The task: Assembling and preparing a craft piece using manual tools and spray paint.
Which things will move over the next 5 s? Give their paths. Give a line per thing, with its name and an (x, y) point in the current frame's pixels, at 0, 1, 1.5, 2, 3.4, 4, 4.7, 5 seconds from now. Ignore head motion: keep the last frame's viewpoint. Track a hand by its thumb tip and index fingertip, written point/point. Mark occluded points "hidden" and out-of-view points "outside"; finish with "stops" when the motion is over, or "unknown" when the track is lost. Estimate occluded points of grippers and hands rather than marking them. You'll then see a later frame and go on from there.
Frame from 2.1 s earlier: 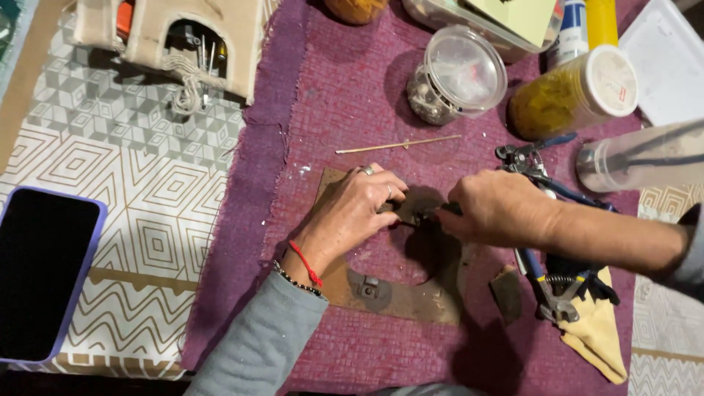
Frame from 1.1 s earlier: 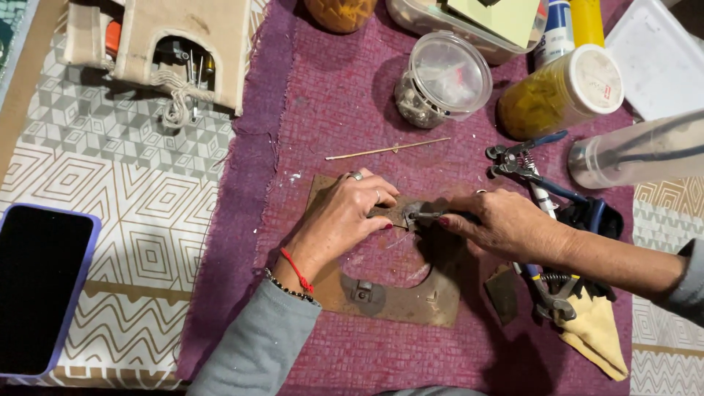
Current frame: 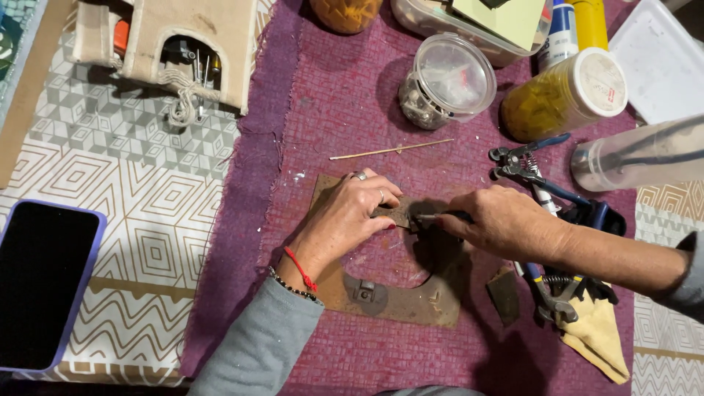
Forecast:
black and blue screwdriver: (449, 218) (417, 210) (427, 208) (414, 207) (423, 219) (428, 205) (414, 215) (413, 212)
right hand: (438, 223)/(454, 228) (426, 222)/(452, 218) (424, 217)/(456, 209) (428, 219)/(452, 215) (444, 216)/(456, 221) (422, 214)/(453, 212) (423, 225)/(451, 216) (426, 226)/(450, 219)

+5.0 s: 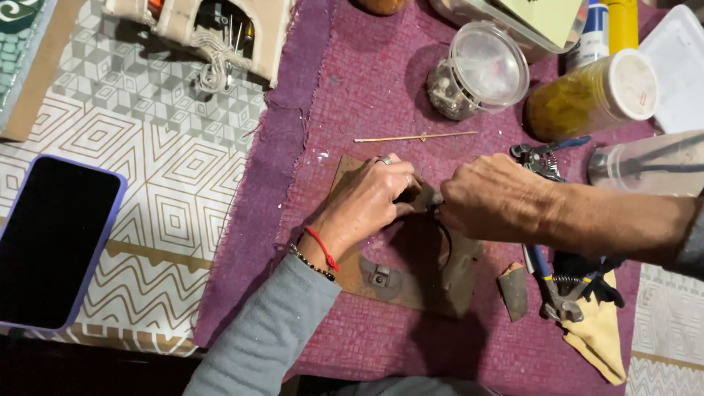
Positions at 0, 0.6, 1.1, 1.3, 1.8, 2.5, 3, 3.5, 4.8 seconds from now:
rusty metal plate with oval cutout: (403, 239) (399, 237) (398, 239) (407, 243) (419, 240) (445, 244) (426, 235) (425, 220) (438, 228)
black and blue screwdriver: (437, 201) (440, 206) (452, 211) (514, 242) (485, 300) (508, 206) (397, 159) (368, 164) (460, 291)
left hand: (411, 214)/(412, 200) (406, 207)/(409, 196) (403, 211)/(421, 179) (403, 215)/(429, 184) (412, 200)/(435, 170) (417, 246)/(385, 225) (415, 356)/(398, 283) (449, 362)/(447, 314) (413, 295)/(415, 240)
right hand: (449, 216)/(474, 211) (463, 203)/(464, 202) (474, 223)/(473, 207) (510, 252)/(513, 246) (497, 311)/(469, 285) (516, 216)/(493, 214) (407, 163)/(400, 171) (379, 174)/(373, 166) (469, 298)/(476, 312)

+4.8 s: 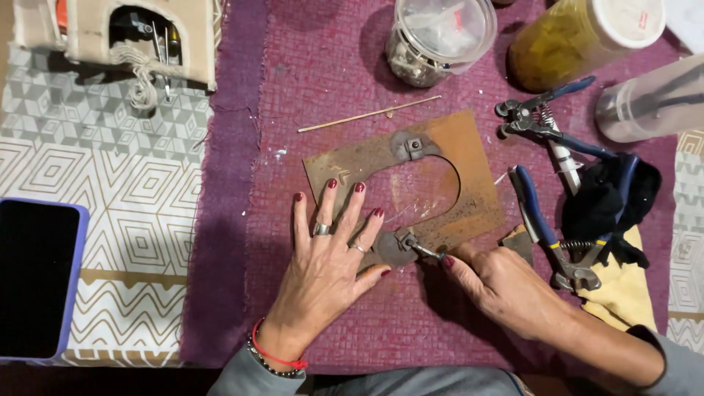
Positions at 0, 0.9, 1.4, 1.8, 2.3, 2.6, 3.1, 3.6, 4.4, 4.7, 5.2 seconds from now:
black and blue screwdriver: (442, 259) (440, 257) (445, 255) (446, 254) (444, 253) (437, 246) (422, 238) (423, 237) (418, 232) (417, 232) (420, 237)
left hand: (386, 270)/(379, 212) (392, 268)/(362, 199) (396, 271)/(347, 196) stops
right hand: (452, 265)/(462, 278) (450, 264)/(460, 279) (455, 259)/(453, 273) (455, 259)/(454, 276) (452, 258)/(452, 275) (450, 249)/(463, 285) (432, 243)/(434, 264) (441, 246)/(439, 246) (423, 231)/(459, 248) (431, 239)/(456, 246) (437, 249)/(459, 251)

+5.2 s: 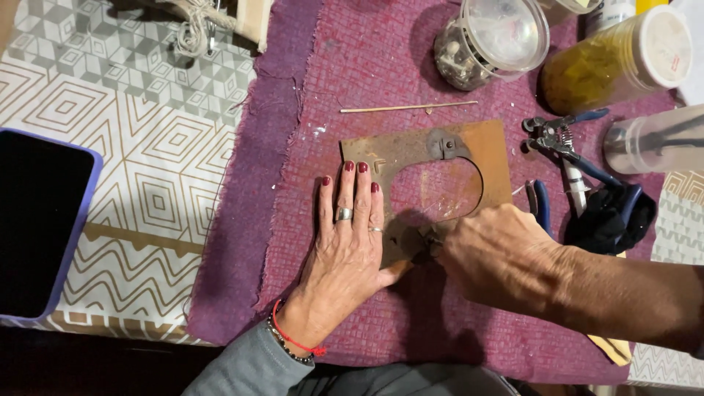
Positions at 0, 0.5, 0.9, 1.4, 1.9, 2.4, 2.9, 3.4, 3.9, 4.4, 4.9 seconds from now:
black and blue screwdriver: (437, 241) (439, 240) (464, 247) (461, 242) (462, 245) (451, 242) (447, 244) (446, 241) (462, 249) (454, 246) (451, 243)
right hand: (453, 255)/(474, 258) (465, 256)/(482, 257) (467, 252)/(481, 249) (456, 256)/(472, 267) (466, 258)/(476, 281) (450, 250)/(460, 258) (458, 253)/(481, 256) (464, 247)/(464, 233) (464, 264)/(488, 261) (457, 252)/(483, 261) (476, 253)/(477, 249)

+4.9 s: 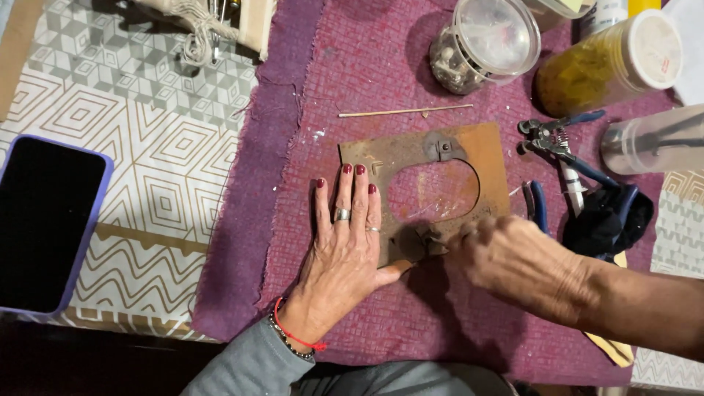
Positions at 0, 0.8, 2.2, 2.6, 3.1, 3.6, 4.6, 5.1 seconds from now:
black and blue screwdriver: (449, 242) (469, 255) (442, 232) (450, 233) (436, 238) (432, 236) (435, 238) (439, 240)
left hand: (406, 269)/(371, 186) (404, 269)/(370, 191) (406, 264)/(370, 188) (408, 264)/(369, 184) (403, 268)/(368, 183) (403, 255)/(368, 180) (403, 268)/(369, 181) (405, 262)/(366, 181)
right hand: (474, 252)/(475, 248) (473, 270)/(467, 244) (442, 234)/(480, 251) (439, 225)/(482, 246) (448, 251)/(466, 249) (461, 241)/(462, 242) (459, 242)/(461, 243) (460, 244)/(447, 225)

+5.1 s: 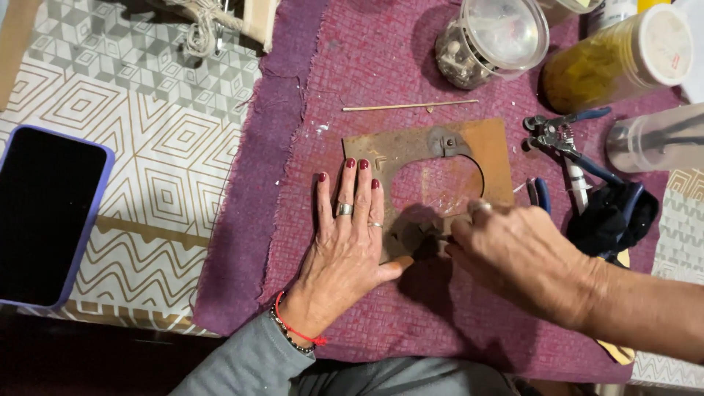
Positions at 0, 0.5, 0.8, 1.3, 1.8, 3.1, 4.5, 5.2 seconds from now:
black and blue screwdriver: (447, 239) (437, 235) (435, 234) (449, 241) (478, 247) (462, 248) (474, 240) (485, 238)
left hand: (412, 261)/(374, 179) (403, 266)/(376, 182) (410, 259)/(375, 181) (407, 265)/(376, 181) (409, 262)/(375, 181) (414, 260)/(374, 180) (408, 268)/(419, 236) (411, 272)/(424, 236)
right hand: (468, 243)/(455, 223) (450, 245)/(451, 227) (472, 261)/(450, 239) (460, 263)/(457, 236) (460, 263)/(495, 230) (445, 281)/(472, 255) (470, 263)/(488, 245) (481, 263)/(502, 238)

